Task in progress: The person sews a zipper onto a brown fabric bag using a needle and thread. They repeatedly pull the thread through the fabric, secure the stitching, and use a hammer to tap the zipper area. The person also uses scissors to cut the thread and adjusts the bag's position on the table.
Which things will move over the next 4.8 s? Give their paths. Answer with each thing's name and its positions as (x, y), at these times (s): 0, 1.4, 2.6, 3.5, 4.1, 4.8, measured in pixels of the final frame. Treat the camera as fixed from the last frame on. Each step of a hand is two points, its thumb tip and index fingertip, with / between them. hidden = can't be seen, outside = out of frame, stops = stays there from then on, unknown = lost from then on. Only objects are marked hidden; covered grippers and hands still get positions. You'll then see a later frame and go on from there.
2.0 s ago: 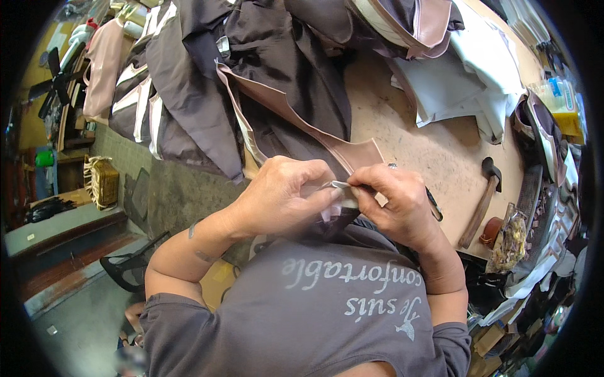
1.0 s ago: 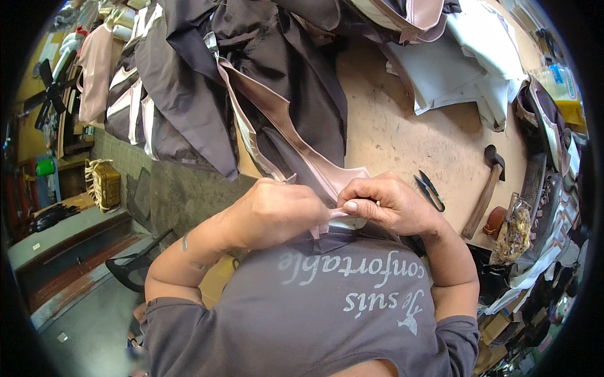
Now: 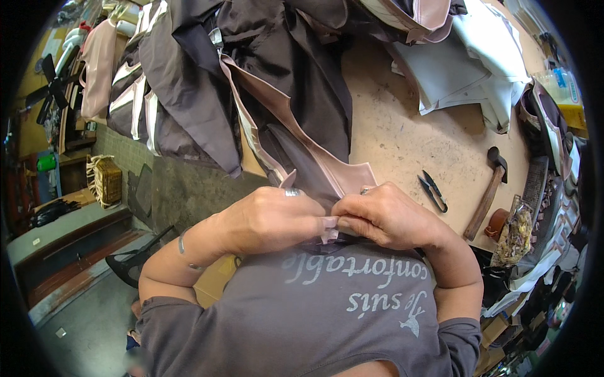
brown bag lining with pink trim: (293, 158) (169, 97) (304, 120) (302, 130) (281, 86) (295, 133)
wooden-handled hammer: (489, 188) (489, 188) (437, 165) (460, 183) (469, 195) (469, 195)
left hand: (317, 234)/(328, 224) (135, 90)/(129, 70) (369, 171)/(381, 126) (318, 98)/(323, 91) (166, 53)/(177, 42) (393, 149)/(399, 131)
right hand: (342, 227)/(340, 218) (323, 35)/(325, 10) (436, 173)/(437, 142) (451, 201)/(465, 175) (244, 138)/(216, 111) (431, 192)/(437, 184)

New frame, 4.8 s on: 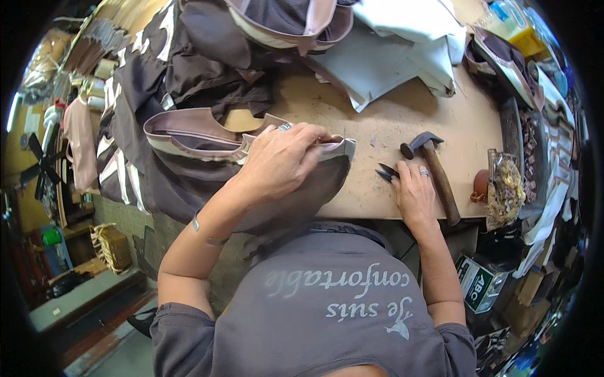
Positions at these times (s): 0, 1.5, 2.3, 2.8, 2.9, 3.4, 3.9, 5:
brown bag lining with pink trim: (236, 170) (249, 180) (258, 179) (237, 182) (236, 185) (237, 185) (229, 188) (231, 180)
black thread snips: (391, 174) (361, 164) (398, 182) (408, 166) stops
left hand: (327, 156)/(329, 137) (352, 165)/(348, 163) (358, 176)/(350, 164) (308, 193)/(300, 185) (311, 195)/(303, 186) (317, 199)/(311, 190) (315, 214)/(308, 192) (309, 205)/(304, 191)
right hand: (399, 181)/(401, 171) (362, 161)/(356, 171) (390, 186)/(401, 176) (386, 168)/(384, 148) (369, 160)/(366, 143) (329, 194)/(323, 189) (344, 213)/(343, 205) (326, 210)/(319, 192)

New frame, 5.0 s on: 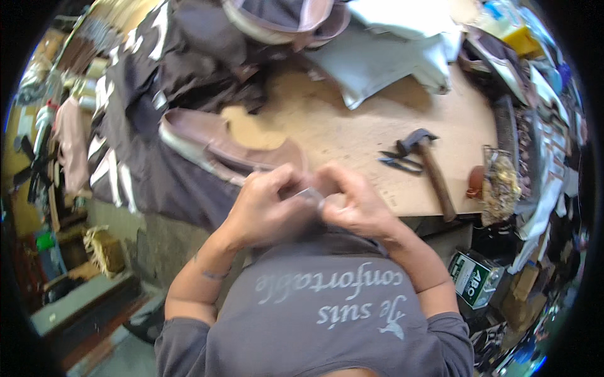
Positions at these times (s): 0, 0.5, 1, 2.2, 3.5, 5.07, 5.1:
brown bag lining with pink trim: (225, 179) (211, 165) (216, 159) (202, 173) (211, 174) (216, 171) (216, 172)
left hand: (305, 203)/(300, 189) (299, 178)/(295, 175) (278, 171)/(273, 169) (281, 222)/(284, 211) (288, 222)/(289, 204) (306, 210)/(292, 218) (309, 215)/(294, 220)
right hand: (323, 207)/(315, 189) (314, 192)/(304, 170) (294, 179)/(293, 175) (296, 209)/(295, 194) (312, 195)/(304, 186) stops

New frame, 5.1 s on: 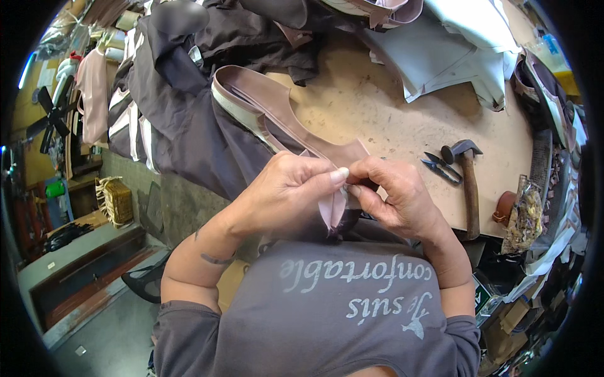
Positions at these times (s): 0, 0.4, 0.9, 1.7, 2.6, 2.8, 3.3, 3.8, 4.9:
brown bag lining with pink trim: (255, 141) (259, 145) (260, 146) (268, 156) (268, 156) (268, 156) (265, 154) (240, 145) (275, 125)
wooden-handled hammer: (469, 181) (469, 181) (469, 181) (469, 181) (469, 181) (469, 181) (469, 181) (469, 181) (451, 148)
left hand: (352, 209)/(333, 211) (330, 229)/(320, 215) (337, 220)/(328, 212) (326, 224)/(344, 215) (325, 218)/(326, 207) (326, 222)/(325, 217) (324, 234)/(325, 224) (184, 103)/(174, 84) (363, 162)/(362, 126)
right hand: (354, 191)/(351, 179) (351, 197)/(349, 186) (351, 206)/(347, 191) (353, 208)/(350, 205) (348, 224)/(348, 217) (347, 225)/(349, 218) (340, 230)/(343, 225) (292, 124)/(294, 123) (447, 163)/(455, 143)

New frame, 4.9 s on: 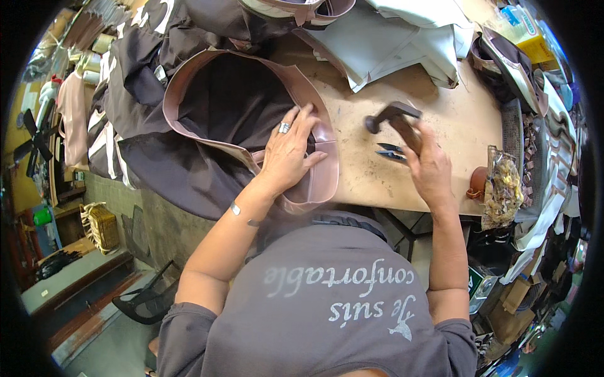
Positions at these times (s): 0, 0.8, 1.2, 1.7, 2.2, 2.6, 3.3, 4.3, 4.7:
brown bag lining with pink trim: (236, 132) (241, 135) (237, 132) (249, 135) (211, 132) outside outside stops
wooden-handled hammer: (406, 130) (377, 169) (362, 154) (425, 133) (430, 149) stops
brown bag lining with white and pink trim: hidden hidden hidden (130, 95) (130, 95) (130, 95) (133, 87) (180, 115) (173, 111)
left hand: (321, 158)/(315, 123) (320, 143)/(313, 114) (303, 127)/(312, 112) (192, 129)/(189, 122) (157, 121)/(137, 94) (135, 89)/(120, 78) (102, 117)/(100, 103) (143, 122)/(139, 117) (169, 143)/(169, 132)
right hand: (407, 147)/(412, 126) (382, 174)/(367, 156) (363, 158)/(353, 143) (402, 118)/(410, 99) (170, 187)/(168, 117) unknown

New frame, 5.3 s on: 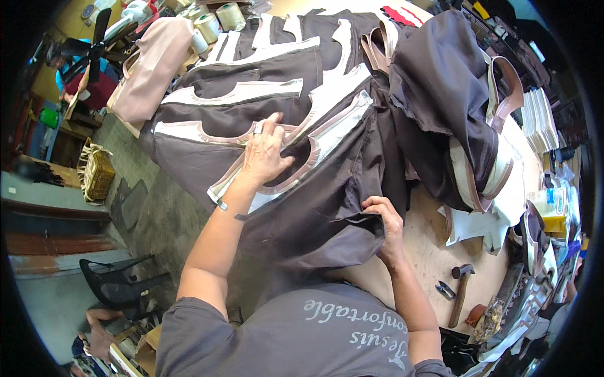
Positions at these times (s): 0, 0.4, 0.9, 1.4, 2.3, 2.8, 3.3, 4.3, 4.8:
black thread snips: (445, 290) (445, 290) (445, 290) (445, 290) (450, 294) (446, 286) (445, 285) (438, 285) (471, 247)
brown bag lining with white and pink trim: (321, 207) (347, 219) (370, 237) (374, 258) (419, 297) (419, 299) (419, 300) (404, 290) (377, 284)
brown bag lining with white and pink trim: (283, 151) (253, 149) (248, 165) stops
left hand: (290, 160)/(281, 138) (228, 102)/(217, 91) (366, 183)/(376, 165) (378, 182)/(386, 166) (437, 285)/(435, 277) (435, 286)/(432, 281) (436, 287)/(433, 281) (421, 260)/(423, 252) (378, 237)/(372, 237)
right hand: (361, 222)/(366, 214) (393, 248)/(399, 244) (392, 275)/(392, 269) (388, 299)/(385, 291) (459, 283)/(441, 285) (450, 283)/(436, 288) (448, 284)/(437, 288) (432, 289)/(441, 281) (476, 247)/(477, 239)

